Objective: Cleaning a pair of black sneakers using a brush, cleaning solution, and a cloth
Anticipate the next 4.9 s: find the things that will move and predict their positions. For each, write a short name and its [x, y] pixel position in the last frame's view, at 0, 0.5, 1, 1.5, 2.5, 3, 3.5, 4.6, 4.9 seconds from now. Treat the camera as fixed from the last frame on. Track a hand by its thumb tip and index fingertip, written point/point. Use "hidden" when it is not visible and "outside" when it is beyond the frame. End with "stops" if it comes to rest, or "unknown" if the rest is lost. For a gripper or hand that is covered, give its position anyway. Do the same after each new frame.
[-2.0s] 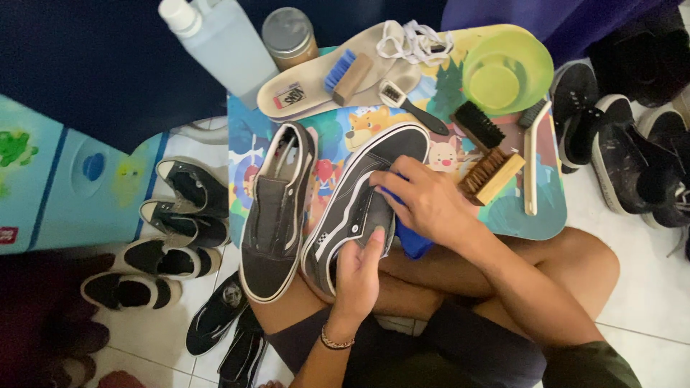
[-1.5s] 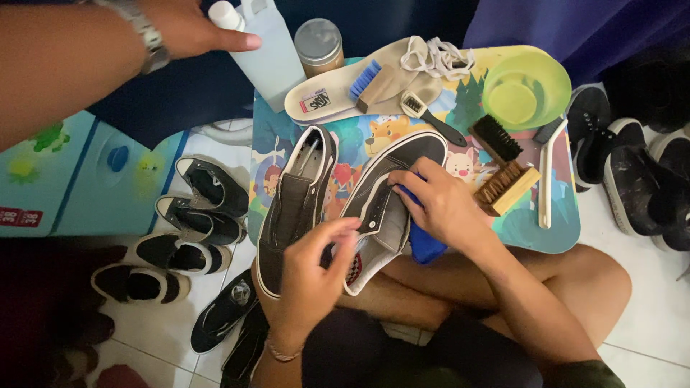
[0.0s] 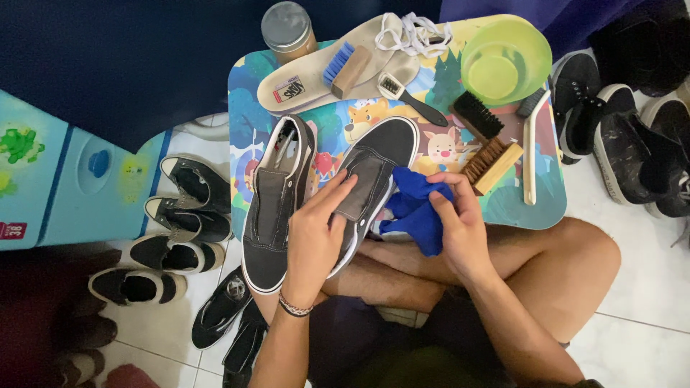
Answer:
black sneaker with white stripe: [364, 189] [370, 188] [363, 186] [359, 189] [361, 190] [371, 195] [360, 240] [372, 225] [380, 227]
blue cloth: [418, 210] [415, 217] [380, 237] [398, 204] [384, 259] hidden hidden hidden hidden
left hand: [335, 214]/[362, 176] [335, 208]/[360, 175] [324, 204]/[345, 173] [321, 202]/[342, 174] [334, 224]/[324, 194] [384, 294]/[382, 271] [377, 301]/[366, 288] [372, 294]/[386, 266] [388, 299]/[400, 272]
right hand: [435, 192]/[433, 179] [422, 191]/[416, 192] [348, 253]/[346, 248] [403, 162]/[405, 155] [366, 259]/[384, 220] [398, 241]/[390, 250] [414, 233]/[410, 226] [421, 245]/[411, 205] [418, 248]/[409, 233]

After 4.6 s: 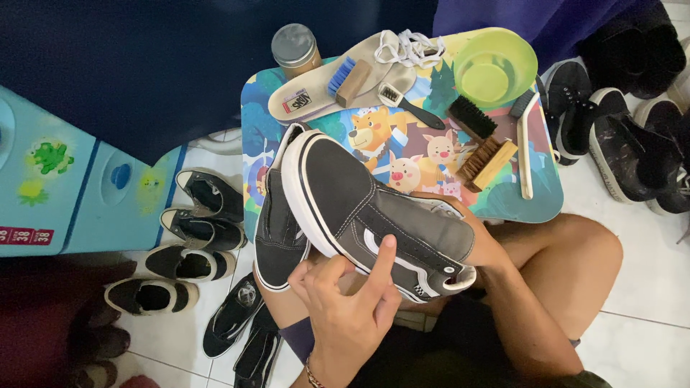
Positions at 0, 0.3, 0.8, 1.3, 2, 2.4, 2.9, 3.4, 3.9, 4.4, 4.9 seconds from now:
black sneaker with white stripe: [377, 216] [384, 213] [385, 209] [383, 208] [381, 207] [376, 202] [389, 175] [401, 161] [391, 164] [383, 172] [374, 178]
left hand: [379, 275]/[390, 244] [394, 279]/[403, 249] [386, 270]/[393, 254] [382, 268]/[382, 238] [378, 262]/[352, 240] [374, 256]/[366, 229] [424, 274]/[408, 234] [400, 248]/[415, 231] [400, 220]/[410, 209] [390, 201]/[396, 177] [388, 207]/[378, 177]
right hand: [424, 236]/[414, 201] [420, 231]/[411, 221] [426, 232]/[417, 211] [420, 230]/[424, 227] [418, 226]/[414, 220] [418, 219]/[420, 221] [452, 213]/[435, 210] [455, 221]/[450, 217] [436, 210]/[423, 210] [413, 210]/[407, 199] [393, 206]/[395, 199]

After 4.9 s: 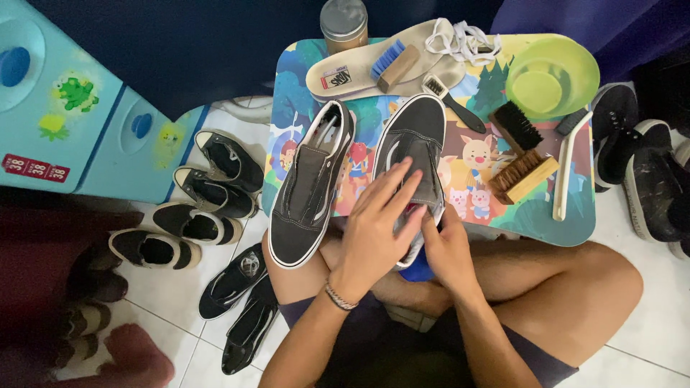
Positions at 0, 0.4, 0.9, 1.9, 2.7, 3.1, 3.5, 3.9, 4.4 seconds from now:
left hand: [419, 205]/[416, 172] [329, 206]/[319, 184] [334, 212]/[321, 189] [408, 226]/[405, 218] [402, 205]/[405, 203] [399, 204]/[395, 199] [399, 211]/[404, 200] stops
right hand: [420, 204]/[422, 197] [405, 211]/[419, 193] [407, 215]/[418, 193] [406, 212]/[416, 195] [407, 208]/[415, 191] [405, 208]/[418, 189] [405, 217]/[420, 194] stops

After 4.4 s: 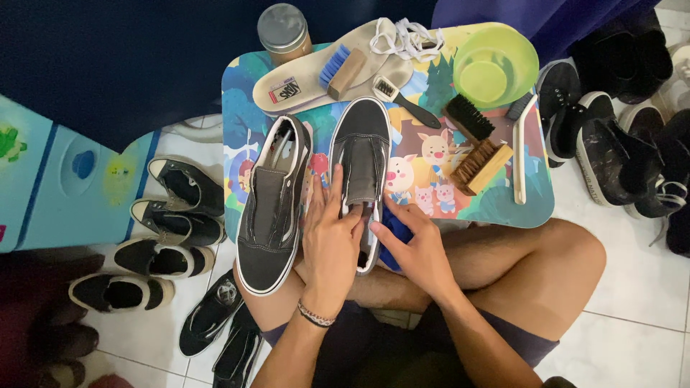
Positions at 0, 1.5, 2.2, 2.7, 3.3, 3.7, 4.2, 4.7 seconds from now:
black sneaker with white stripe: [360, 178] [360, 185] [360, 185] [360, 185] [360, 185] [355, 188] [352, 193] [342, 208]
black sneaker with white stripe: [274, 203] [272, 204] [273, 205] [271, 204] [258, 213] [265, 202] [242, 203] [230, 220]
blue cloth: [394, 239] [394, 239] [394, 239] [394, 239] [394, 239] [394, 239] [394, 239] [414, 172]
left hand: [366, 218]/[369, 206] [279, 172]/[268, 152] [282, 165]/[262, 170] [280, 161]/[258, 163] [283, 188]/[263, 161] [296, 267]/[220, 232] [243, 267]/[178, 219] [306, 267]/[278, 249]
right hand: [373, 225]/[384, 198] [390, 238]/[389, 227] [391, 232]/[385, 230] [394, 234]/[387, 229] [393, 239]/[387, 232] [353, 276]/[389, 213] [371, 289]/[389, 227] [437, 175]/[443, 151]

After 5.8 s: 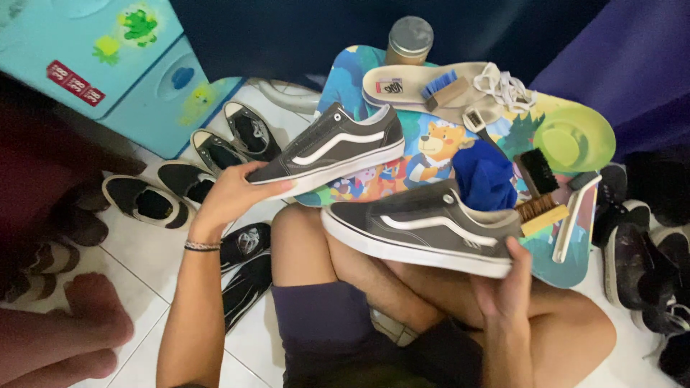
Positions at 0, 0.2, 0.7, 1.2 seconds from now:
black sneaker with white stripe: [423, 228] [396, 226] [374, 200] [373, 195]
left hand: [290, 186]/[278, 170] [292, 183]/[278, 168] [305, 190]/[269, 148] [306, 198]/[274, 162]
right hand: [509, 238]/[496, 216] [483, 218]/[465, 202] [451, 183]/[437, 162] [437, 163]/[437, 130]

